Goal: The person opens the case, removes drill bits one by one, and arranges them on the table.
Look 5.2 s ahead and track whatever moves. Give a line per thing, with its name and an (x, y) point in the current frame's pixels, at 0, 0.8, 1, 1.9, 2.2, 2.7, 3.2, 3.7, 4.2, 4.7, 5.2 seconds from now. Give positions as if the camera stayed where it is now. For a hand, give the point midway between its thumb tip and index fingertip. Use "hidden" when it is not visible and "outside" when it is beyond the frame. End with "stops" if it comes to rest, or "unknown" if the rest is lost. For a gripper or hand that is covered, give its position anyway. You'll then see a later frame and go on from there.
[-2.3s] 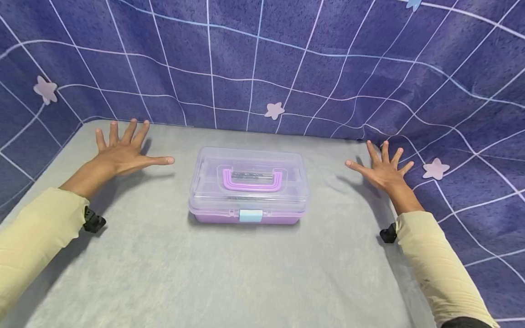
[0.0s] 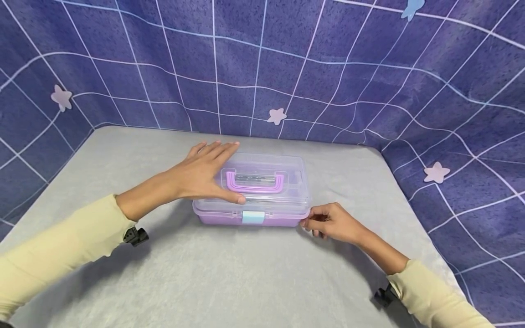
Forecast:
left hand: (236, 170) (241, 174) (241, 174) (240, 174) (241, 175) (241, 175) (241, 175) (239, 171) (214, 160) (200, 174) (200, 178)
right hand: (298, 228) (272, 232) (266, 230) (250, 222) (249, 222) (249, 226) (254, 231) (267, 228) (297, 202) (311, 183) (303, 185)

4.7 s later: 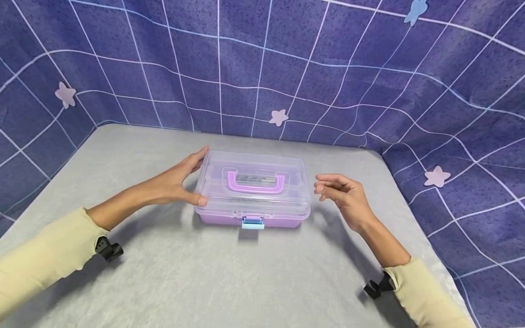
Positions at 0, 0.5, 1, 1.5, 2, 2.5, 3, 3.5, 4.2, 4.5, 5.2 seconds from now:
purple plastic case with clear lid: (253, 189) (254, 189) (253, 187) (253, 184) (254, 183) (255, 182) (255, 176) stops
left hand: (202, 173) (201, 177) (201, 174) (202, 161) (205, 149) (205, 139) (210, 122) (212, 116) (205, 119) (207, 126) (208, 140)
right hand: (312, 184) (304, 186) (303, 186) (304, 175) (301, 161) (303, 152) (302, 143) (302, 135) (302, 137) (298, 146) (297, 152)

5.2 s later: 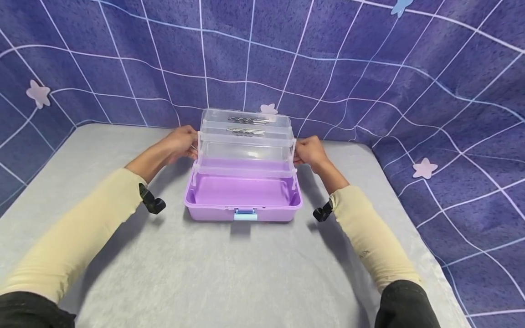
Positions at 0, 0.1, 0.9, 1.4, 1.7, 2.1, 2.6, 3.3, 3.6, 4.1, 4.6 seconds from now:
dark twist drill bit: (250, 121) (250, 121) (250, 121) (250, 121) (250, 121) (250, 121) (250, 121) (250, 121) (250, 121) (250, 121) (254, 111)
left hand: (195, 138) (195, 139) (197, 141) (198, 145) (197, 146) (198, 150) (208, 166) (208, 174) stops
right hand: (287, 148) (286, 150) (285, 150) (283, 150) (288, 136) (283, 120) (269, 115) (264, 116) (262, 116) (263, 118) (267, 118)

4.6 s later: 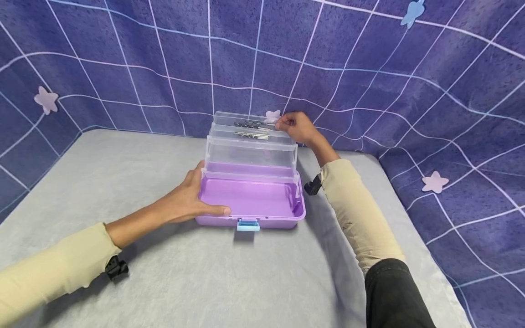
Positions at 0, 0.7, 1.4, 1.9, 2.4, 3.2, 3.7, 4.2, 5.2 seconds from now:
dark twist drill bit: (258, 124) (268, 121) (283, 123) (301, 124) (315, 137) (320, 155) stops
right hand: (272, 126) (282, 124) (297, 127) (314, 128) (325, 140) (329, 156) (327, 156) (326, 158) (323, 148)

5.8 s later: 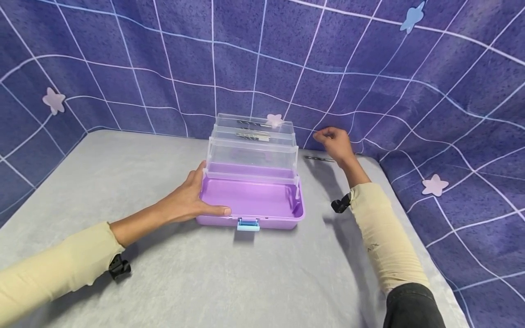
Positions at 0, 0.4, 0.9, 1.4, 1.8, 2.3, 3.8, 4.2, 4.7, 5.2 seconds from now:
dark twist drill bit: (253, 123) (253, 123) (253, 123) (253, 123) (253, 123) (255, 124) (285, 124) (298, 124) (314, 128) (328, 138)
right hand: (309, 136) (296, 129) (279, 124) (269, 127) (265, 126) (267, 128) (300, 125) (313, 128) (328, 132) (340, 144)

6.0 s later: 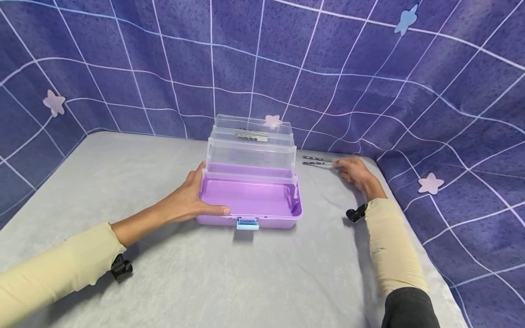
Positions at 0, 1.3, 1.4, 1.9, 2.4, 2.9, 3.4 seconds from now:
right hand: (329, 166) (329, 163) (329, 163) (323, 154) (306, 142) (293, 131) (280, 127)

